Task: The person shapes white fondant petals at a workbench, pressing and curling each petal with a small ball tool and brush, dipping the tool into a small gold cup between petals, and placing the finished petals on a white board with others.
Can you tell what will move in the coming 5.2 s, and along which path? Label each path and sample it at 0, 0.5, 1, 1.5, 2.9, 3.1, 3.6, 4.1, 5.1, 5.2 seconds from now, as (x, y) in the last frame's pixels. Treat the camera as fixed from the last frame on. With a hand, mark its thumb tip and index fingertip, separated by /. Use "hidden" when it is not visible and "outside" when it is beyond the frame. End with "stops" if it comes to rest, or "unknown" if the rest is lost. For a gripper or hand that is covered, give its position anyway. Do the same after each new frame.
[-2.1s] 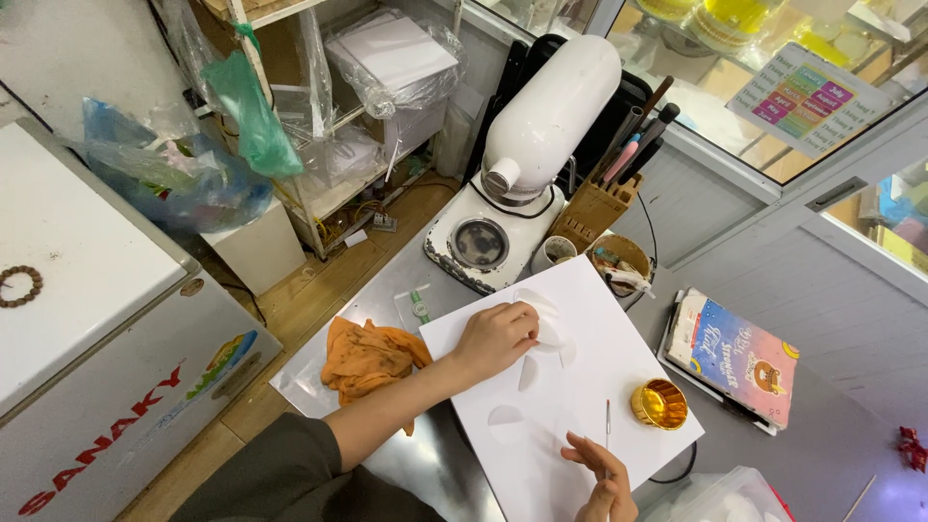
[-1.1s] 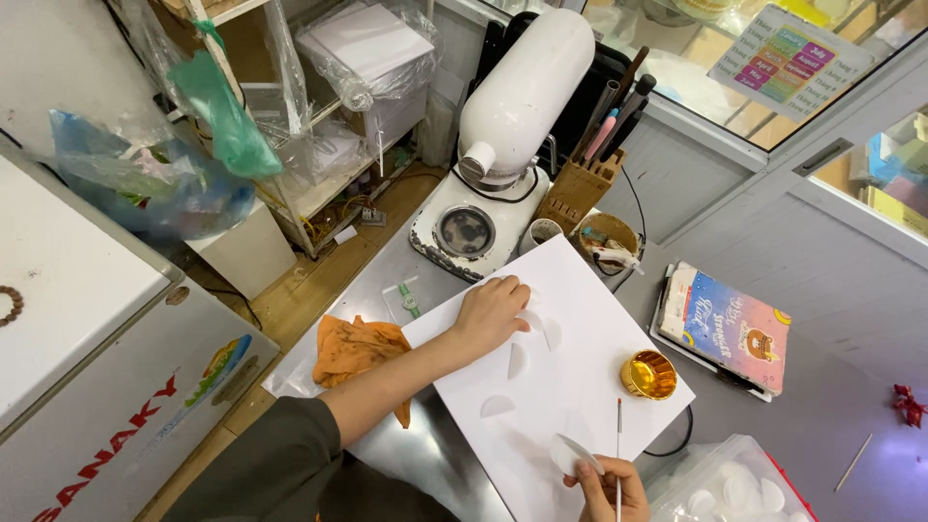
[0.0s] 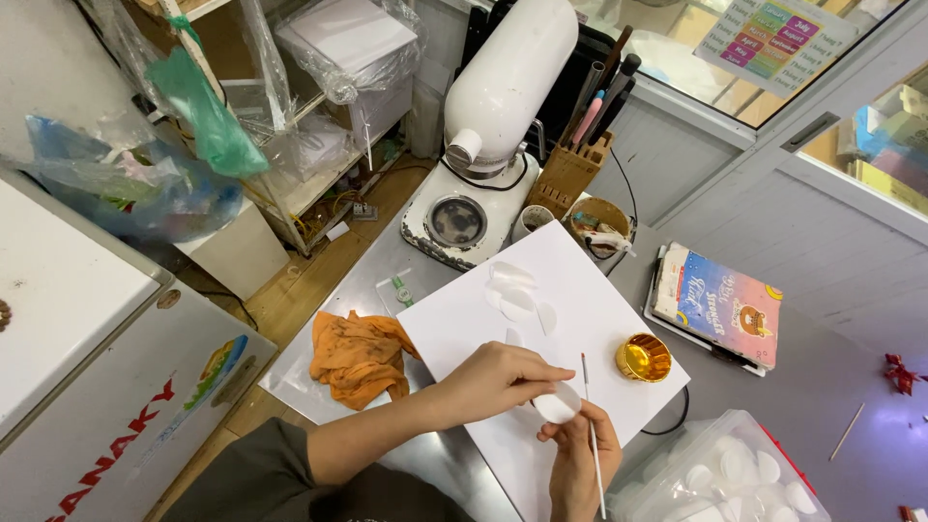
thin white paintbrush: (593, 435) (595, 443) (602, 444) (604, 444) (627, 448) (628, 451) (703, 375) (611, 467) (570, 329) (583, 351)
white petal: (558, 405) (569, 408) (571, 411) (577, 403) (571, 436) (567, 430) (534, 387) (559, 429) (478, 392) (482, 390)
white petal: (555, 402) (542, 397) (554, 375) (572, 398) hidden hidden hidden hidden hidden hidden
white petal: (547, 318) (547, 318) (547, 318) (547, 318) (547, 318) (547, 318) (547, 318) (547, 318) (546, 327) (552, 339)
left hand: (551, 392)/(572, 374) (544, 382)/(552, 369) (540, 370)/(537, 350) (552, 376)/(563, 359) (544, 460)/(564, 425) (539, 457)/(559, 420) (512, 380)/(534, 372) (535, 411)/(558, 409) (463, 394)/(478, 375) (466, 391)/(481, 374)
right hand: (571, 413)/(569, 403) (580, 414)/(568, 402) (585, 416)/(576, 402) (586, 414)/(581, 403) (586, 456)/(594, 436) (607, 452)/(617, 422) (681, 353)/(672, 358) (631, 494)/(598, 446) (544, 330)/(559, 325) (552, 344)/(565, 341)

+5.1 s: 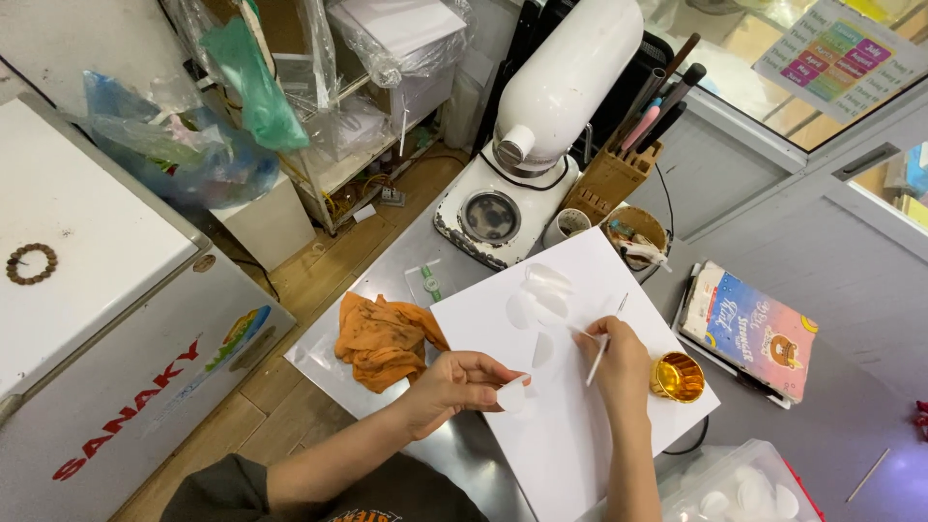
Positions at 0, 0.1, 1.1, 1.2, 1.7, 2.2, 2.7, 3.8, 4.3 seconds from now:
thin white paintbrush: (606, 339) (619, 363) (631, 492) (630, 495) (619, 480) (620, 476) (728, 406) (614, 468) (617, 460)
white petal: (512, 394) (516, 393) (566, 455) (565, 456) (575, 435) (568, 440) (555, 406) (559, 415) (561, 416)
white petal: (581, 335) (588, 348) (571, 449) (571, 448) (582, 433) hidden hidden hidden hidden
left hand: (498, 394)/(512, 377) (501, 393)/(516, 376) (540, 460)/(564, 433) (539, 462)/(563, 434) (550, 432)/(571, 422) (567, 448)/(580, 435) (547, 406)/(539, 403) (557, 396)/(560, 394) (557, 397)/(562, 396)
right hand: (579, 338)/(594, 334) (587, 353)/(601, 351) (583, 460)/(588, 463) (583, 461)/(587, 465) (577, 445)/(582, 445) (583, 446)/(587, 443) (735, 378)/(714, 382) (649, 495)/(625, 466) (655, 495)/(632, 459)

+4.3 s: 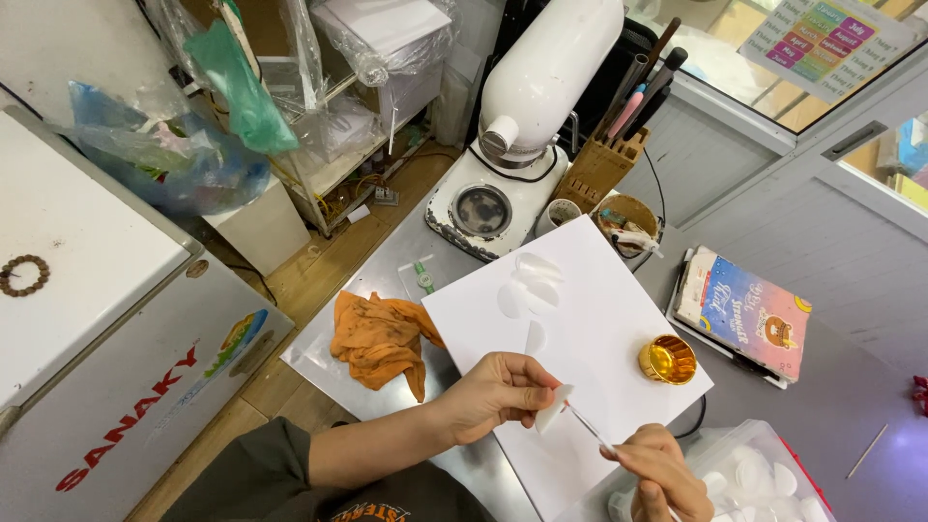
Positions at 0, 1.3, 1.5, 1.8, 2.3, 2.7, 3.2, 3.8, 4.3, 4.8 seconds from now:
thin white paintbrush: (609, 449) (634, 454) (616, 439) (605, 438) (603, 441) (611, 440) (598, 439) (604, 460) (604, 462) (608, 446)
white petal: (552, 407) (603, 435) (572, 414) (557, 407) (558, 407) (566, 410) (558, 404) (557, 431) (557, 435) (578, 444)
white petal: (509, 300) (515, 315) (555, 375) (553, 403) (555, 407) (563, 411) hidden hidden hidden hidden
left hand: (548, 389)/(553, 388) (528, 337)/(529, 315) (544, 363)/(553, 369) (552, 385)/(556, 399) (557, 389)/(552, 405) (557, 403)/(561, 397) (567, 412)/(561, 398) (562, 407)/(565, 405) (561, 416)/(564, 406) (555, 477)/(597, 422)
right hand: (647, 482)/(624, 448) (610, 449)/(617, 447) (584, 427)/(595, 418) (571, 414)/(583, 400) (570, 414)/(580, 399) (579, 419)/(586, 405) (562, 424)/(575, 399) (570, 431)/(568, 421) (571, 433)/(568, 424) (590, 460)/(593, 443)

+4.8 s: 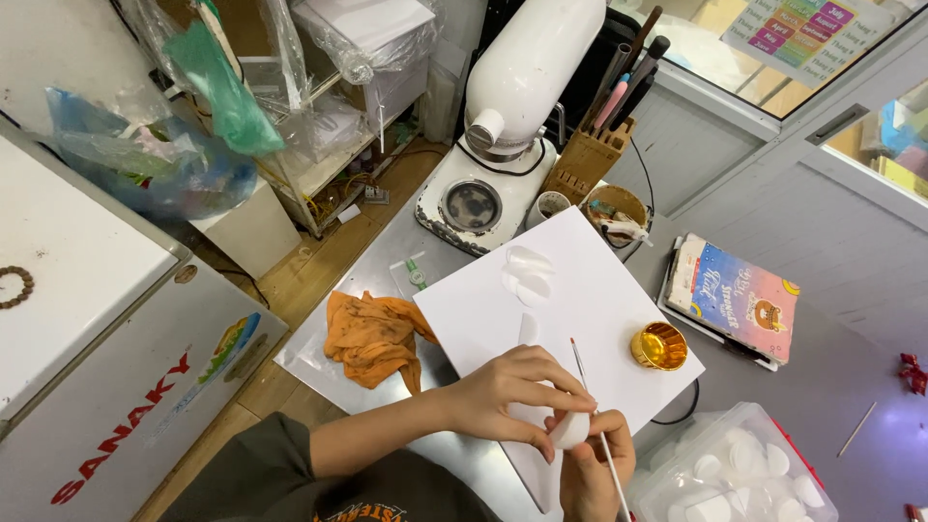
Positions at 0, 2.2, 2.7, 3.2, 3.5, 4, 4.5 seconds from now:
thin white paintbrush: (600, 431) hidden hidden hidden (619, 426) stops
white petal: hidden hidden (518, 292) (551, 330) (568, 397) (583, 430) (585, 403)
left hand: (547, 461)/(587, 405) (511, 356)/(507, 323) (524, 316)/(526, 289) (547, 329)/(538, 316) (563, 396)/(556, 377) (533, 290)/(524, 276) (532, 298)/(532, 285)

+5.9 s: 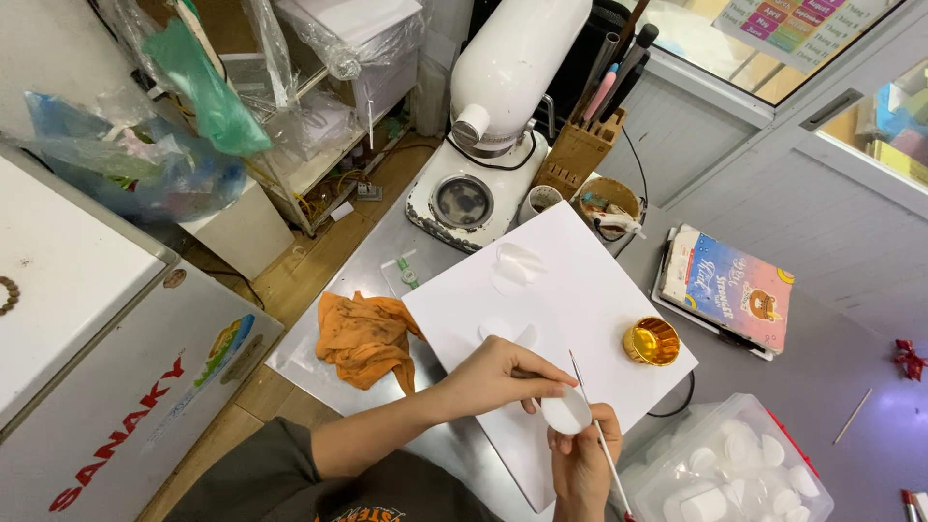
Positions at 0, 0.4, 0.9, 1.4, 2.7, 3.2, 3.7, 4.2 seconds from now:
thin white paintbrush: (599, 432) (604, 436) (611, 435) (617, 443) (616, 448) (602, 370) (583, 365) (575, 401)
white petal: (566, 412) (569, 416) (579, 416) (571, 427) (559, 412) (495, 344) (494, 340) (524, 367)
white petal: (526, 336) (526, 336) (526, 336) (526, 336) (526, 336) (526, 336) (542, 339) (528, 363)
left hand: (560, 390)/(572, 382) (559, 395)/(572, 387) (556, 449)/(565, 432) (551, 452)/(572, 421) (537, 398)/(563, 393) (479, 346)/(501, 329) (482, 353)/(492, 320) (503, 389)/(518, 355)
right hand: (589, 420)/(576, 416) (594, 425)/(587, 424) (615, 425)/(599, 405) (585, 433)/(597, 417) (617, 454)/(605, 425) (576, 357)/(585, 342) (529, 358)/(562, 344) (520, 390)/(561, 376)

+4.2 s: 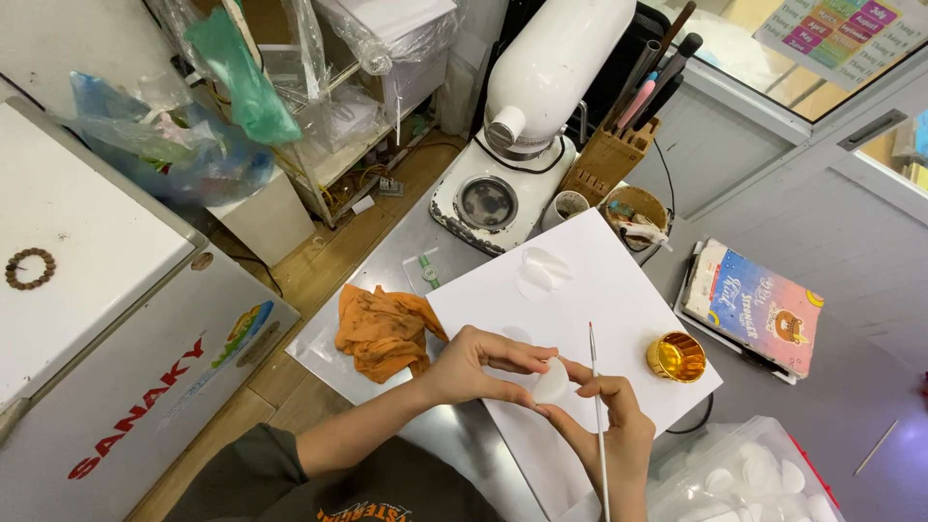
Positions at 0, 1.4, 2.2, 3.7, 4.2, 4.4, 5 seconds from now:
thin white paintbrush: (599, 421) (722, 380) (633, 450) (600, 480) (599, 481) (623, 427) (640, 448)
white petal: (548, 381) (542, 362) (562, 416) (559, 415) (557, 414) (580, 400) (625, 436)
left hand: (525, 402)/(542, 369) (537, 350)/(546, 343) (554, 395)/(569, 390) (553, 392)/(567, 389) (552, 392)/(566, 384) (561, 397)/(576, 378) (515, 341)/(523, 329)
right hand: (542, 405)/(585, 393) (725, 346)/(695, 363) (682, 481)/(629, 431) (665, 500)/(605, 469) (654, 493)/(606, 468) (640, 475)/(608, 435) (635, 444)/(640, 447)

